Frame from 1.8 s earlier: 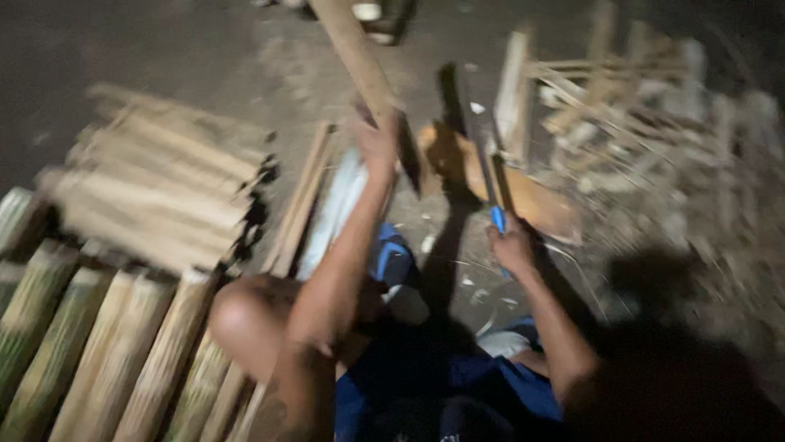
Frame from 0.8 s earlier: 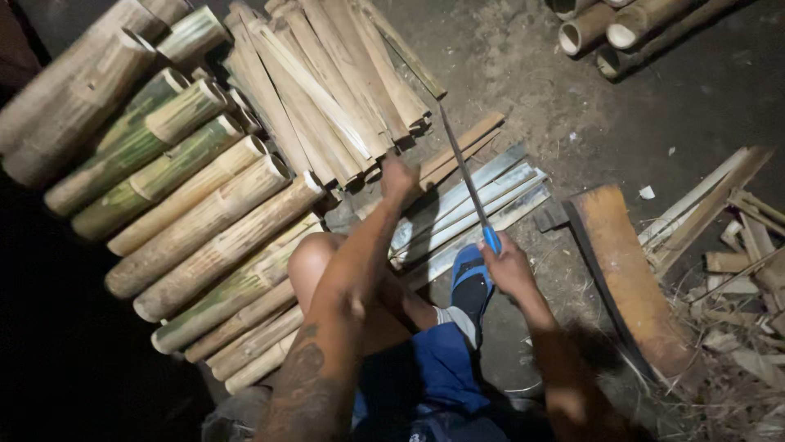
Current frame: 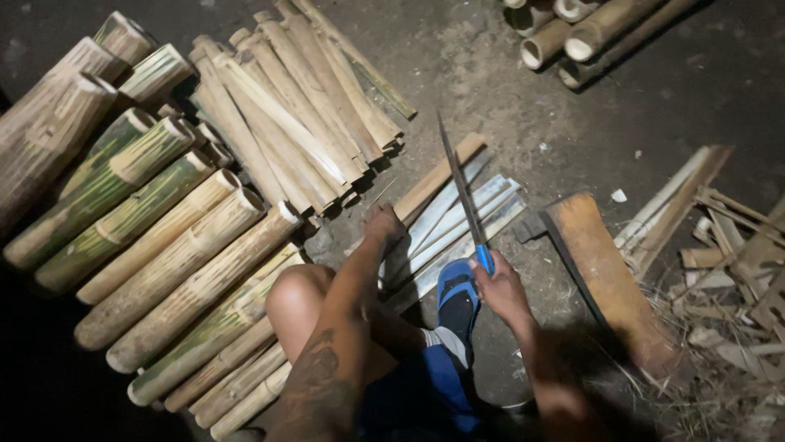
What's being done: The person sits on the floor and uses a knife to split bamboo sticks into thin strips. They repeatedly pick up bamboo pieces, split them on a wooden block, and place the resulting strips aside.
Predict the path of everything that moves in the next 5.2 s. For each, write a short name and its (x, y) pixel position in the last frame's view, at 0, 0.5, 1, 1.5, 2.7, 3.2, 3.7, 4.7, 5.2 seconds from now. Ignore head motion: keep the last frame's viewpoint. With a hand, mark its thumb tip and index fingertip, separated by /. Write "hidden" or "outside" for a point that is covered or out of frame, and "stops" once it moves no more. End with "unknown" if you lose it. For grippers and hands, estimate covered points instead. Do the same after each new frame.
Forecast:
blue-handled knife: (466, 203) (624, 207) outside outside outside outside outside (664, 294) (702, 343)
curved tan bamboo slat: (417, 196) (490, 117) (704, 263) (697, 305) (715, 328) (769, 321) outside (712, 268) (772, 276)
left hand: (400, 223)/(389, 206) (524, 171)/(514, 146) (771, 323)/outside (770, 376)/outside (777, 392)/outside outside outside outside outside
right hand: (472, 262)/(477, 264) (583, 291)/(590, 292) (768, 402)/outside outside outside outside outside (636, 333)/(640, 336) (684, 374)/(714, 358)

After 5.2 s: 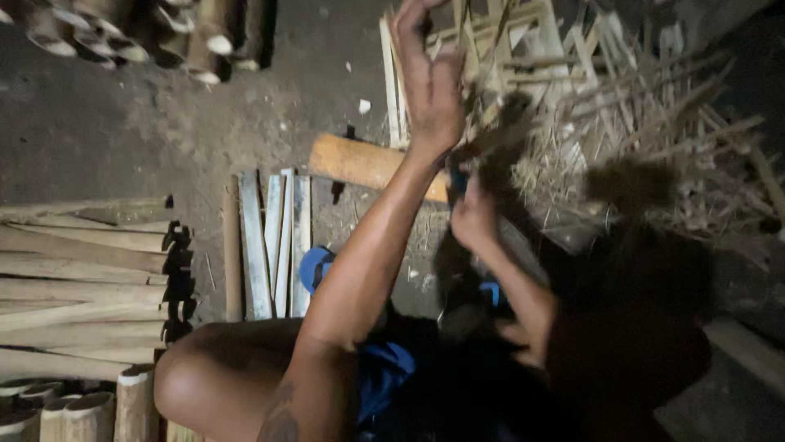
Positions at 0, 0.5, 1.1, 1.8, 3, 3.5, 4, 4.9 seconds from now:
blue-handled knife: (451, 169) (444, 173) (465, 138) (443, 167) (442, 184) (411, 154) (434, 170) (444, 182)
curved tan bamboo slat: (429, 92) (429, 108) (403, 79) (411, 96) (383, 130) (389, 144) (391, 142) (373, 143)
left hand: (445, 56)/(435, 11) (411, 46)/(400, 4) (377, 32)/outside (379, 27)/outside (362, 76)/(350, 72) (385, 117)/(376, 114) (371, 110)/(363, 107) (329, 104)/(324, 102)
right hand: (463, 200)/(467, 171) (453, 214)/(459, 204) (472, 179)/(475, 174) (458, 211)/(463, 197) (456, 238)/(471, 216) (425, 218)/(435, 199) (448, 231)/(459, 206) (438, 218)/(446, 203)

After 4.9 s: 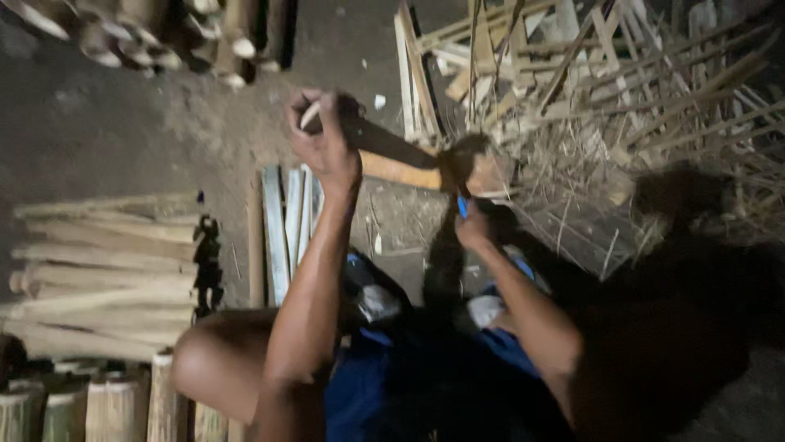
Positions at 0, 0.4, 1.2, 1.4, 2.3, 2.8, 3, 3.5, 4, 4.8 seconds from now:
blue-handled knife: (454, 172) (437, 166) (409, 151) (423, 163) (411, 144) (440, 174) (451, 179) (478, 179) (463, 185) (428, 166)
curved tan bamboo slat: (374, 139) (373, 140) (384, 128) (383, 122) (387, 125) (375, 129) (372, 124) (374, 84) (387, 113) (372, 149)
left hand: (329, 102)/(324, 101) (332, 96)/(320, 97) (364, 99)/(354, 86) (359, 96)/(345, 87) (366, 90)/(357, 93) (342, 86)/(311, 81) (345, 99)/(287, 109) (363, 96)/(379, 91) (390, 103)/(384, 97) (305, 102)/(328, 104)
right hand: (449, 209)/(457, 193) (442, 218)/(456, 194) (425, 207)/(436, 189) (432, 211)/(444, 197) (418, 190)/(430, 166) (451, 220)/(462, 200) (449, 220)/(460, 203) (471, 234)/(484, 216) (459, 226)/(473, 215) (445, 215)/(449, 194)

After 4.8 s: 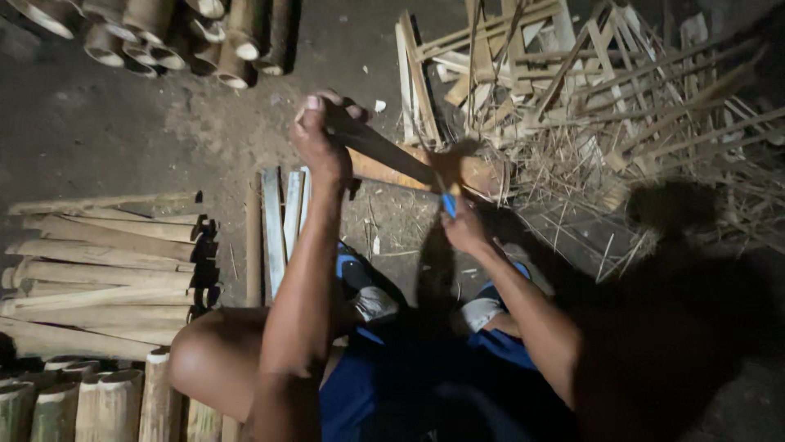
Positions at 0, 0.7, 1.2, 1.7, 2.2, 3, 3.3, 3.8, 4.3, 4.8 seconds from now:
blue-handled knife: (433, 166) (447, 178) (450, 167) (449, 159) (449, 162) (273, 243) (221, 259) (225, 266) (233, 246) (308, 141)
curved tan bamboo slat: (378, 147) (374, 123) (396, 121) (374, 117) (337, 94) (204, 242) (111, 259) (107, 251) stops
brown bamboo slat: (254, 241) (254, 241) (254, 241) (254, 241) (254, 241) (254, 241) (254, 241) (254, 241) (137, 307) (199, 150)
left hand: (314, 98)/(336, 102) (342, 105)/(299, 63) (377, 91)/(345, 74) (333, 79)/(283, 78) (355, 118)/(346, 114) (231, 263)/(209, 279) (133, 274)/(107, 307) (221, 280)/(219, 282) (226, 283)/(209, 279) (277, 160)/(250, 140)
right hand: (449, 215)/(453, 194) (454, 221)/(464, 200) (451, 208)/(461, 192) (447, 206)/(456, 184) (462, 216)/(468, 197) (319, 271)/(319, 256) (276, 282)/(274, 269) (270, 292)/(269, 281) (286, 282)/(285, 271) (346, 221)/(350, 218)

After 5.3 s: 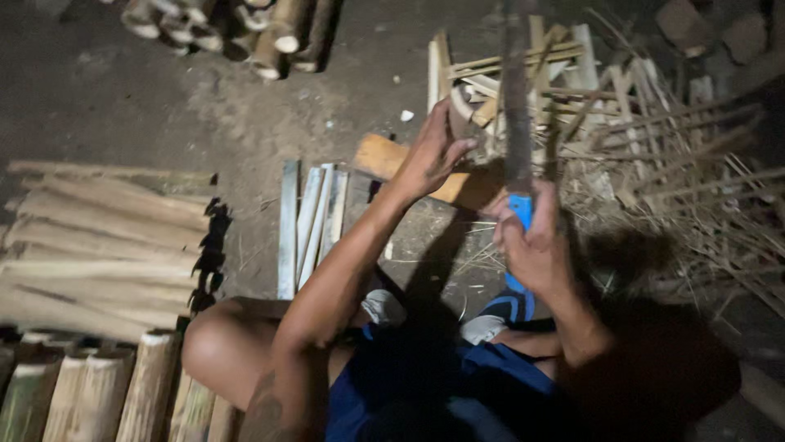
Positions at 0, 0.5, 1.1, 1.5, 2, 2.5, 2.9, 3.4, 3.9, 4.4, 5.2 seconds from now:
blue-handled knife: (518, 129) (497, 116) (510, 113) (493, 103) (516, 86) (494, 114) (459, 147) (472, 139) (463, 173) (470, 184) (465, 190)
brown bamboo slat: (461, 129) (477, 166) (484, 169) (481, 156) (482, 148) (493, 141) (458, 142) (553, 119) (450, 121) (444, 116) (423, 128)
left hand: (472, 145)/(456, 95) (487, 181)/(495, 137) (497, 184)/(500, 140) (498, 179)/(497, 136) (476, 47)/outside outside (444, 71)/(424, 79) (460, 81)/(442, 67) (443, 104)/(451, 74) (446, 68)/(456, 55) (422, 81)/(395, 39)
right hand: (508, 210)/(520, 185) (505, 212)/(513, 179) (514, 207)/(533, 180) (515, 193)/(537, 174) (540, 171)/(551, 154) (533, 180)/(547, 169) (492, 192)/(495, 163) (512, 203)/(519, 185) (477, 213)/(486, 195) (472, 215)/(485, 199) (470, 218)/(474, 215)

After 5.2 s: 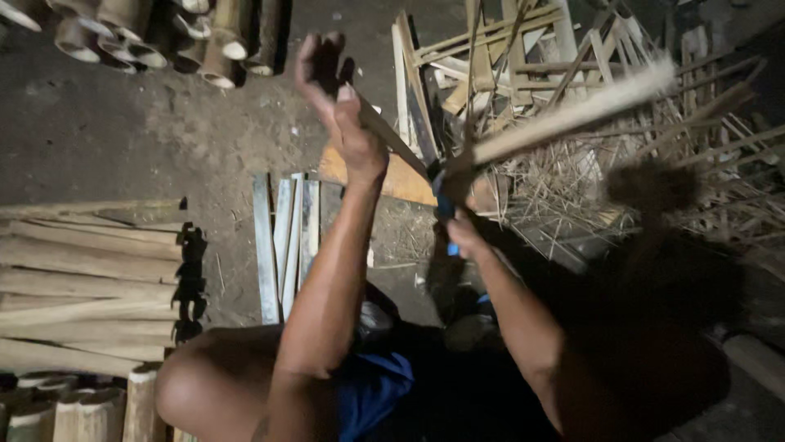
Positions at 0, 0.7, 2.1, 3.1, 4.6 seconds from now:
blue-handled knife: (437, 182) (436, 177) (449, 187) (504, 130) (463, 186)
brown bamboo slat: (380, 125) (395, 123) (408, 119) (600, 193) (403, 157)
left hand: (354, 88)/(318, 39) (394, 98)/(371, 51) (388, 59)/(380, 40) (605, 180)/(614, 174) (360, 136)/(355, 136)
right hand: (444, 211)/(448, 207) (447, 210)/(451, 201) (463, 233)/(469, 234) (530, 217)/(538, 218) (471, 226)/(476, 223)

